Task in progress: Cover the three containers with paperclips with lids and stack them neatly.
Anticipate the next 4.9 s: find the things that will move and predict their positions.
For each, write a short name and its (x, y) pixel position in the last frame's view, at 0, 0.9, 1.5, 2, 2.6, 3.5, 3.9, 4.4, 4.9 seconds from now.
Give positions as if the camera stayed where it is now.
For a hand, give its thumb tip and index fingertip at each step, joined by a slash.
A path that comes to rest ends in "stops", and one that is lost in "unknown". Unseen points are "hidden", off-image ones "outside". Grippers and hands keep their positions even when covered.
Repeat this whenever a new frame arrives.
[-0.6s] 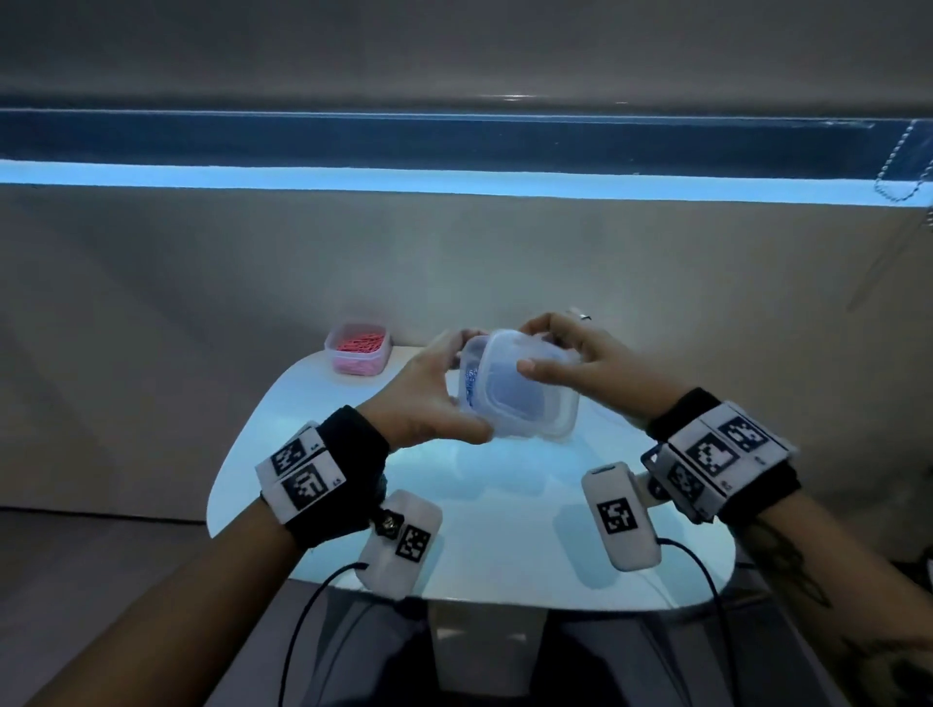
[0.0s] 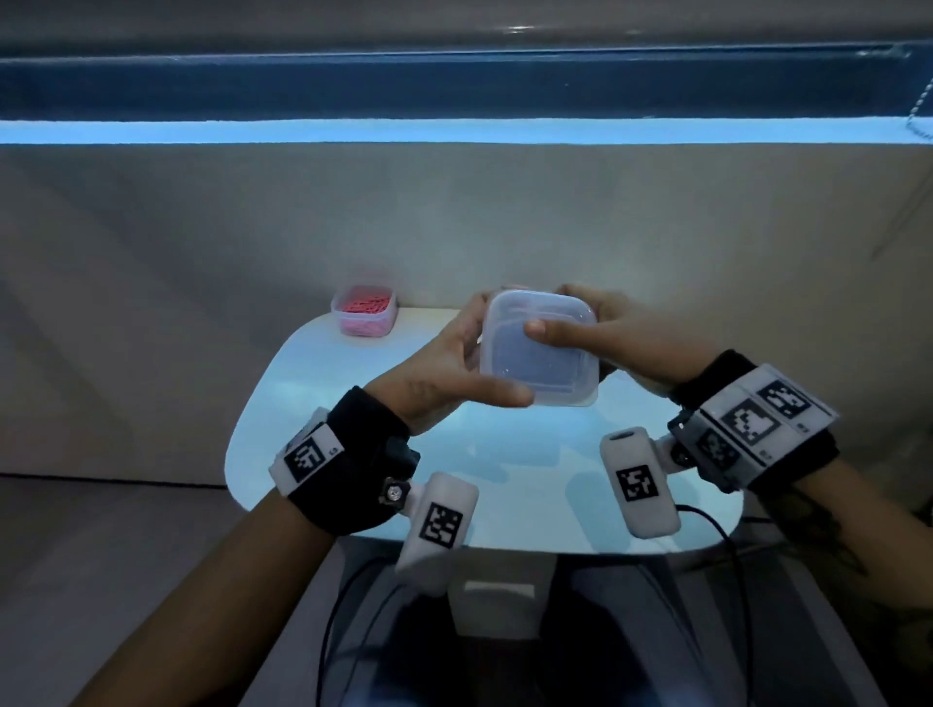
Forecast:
clear container of blue paperclips: (536, 354) (508, 407) (483, 351) (494, 315) (476, 315) stops
translucent square lid: (541, 346) (508, 393) (480, 342) (492, 304) (476, 303) stops
clear container of red paperclips: (366, 311) (366, 311) (366, 311) (366, 311) (366, 311) (416, 275) (491, 315) (496, 358) (509, 395)
translucent square lid: hidden (634, 359) (634, 359) (622, 361) (613, 362) (484, 259) (498, 306) (495, 345) (509, 386)
left hand: (541, 395)/(539, 309) (499, 332)/(502, 351) (464, 397)/(472, 297) (465, 349)/(471, 294) (424, 330)/(361, 264) (437, 313)/(389, 234) (487, 360)/(484, 270) (479, 319)/(489, 319) (510, 334)/(504, 347)
right hand: (526, 321)/(528, 320) (524, 329)/(491, 371) (507, 314)/(509, 345) (550, 344)/(546, 323) (592, 387)/(619, 356) (500, 245)/(496, 253) (512, 279)/(497, 291) (504, 318)/(505, 319) (515, 321)/(495, 350)

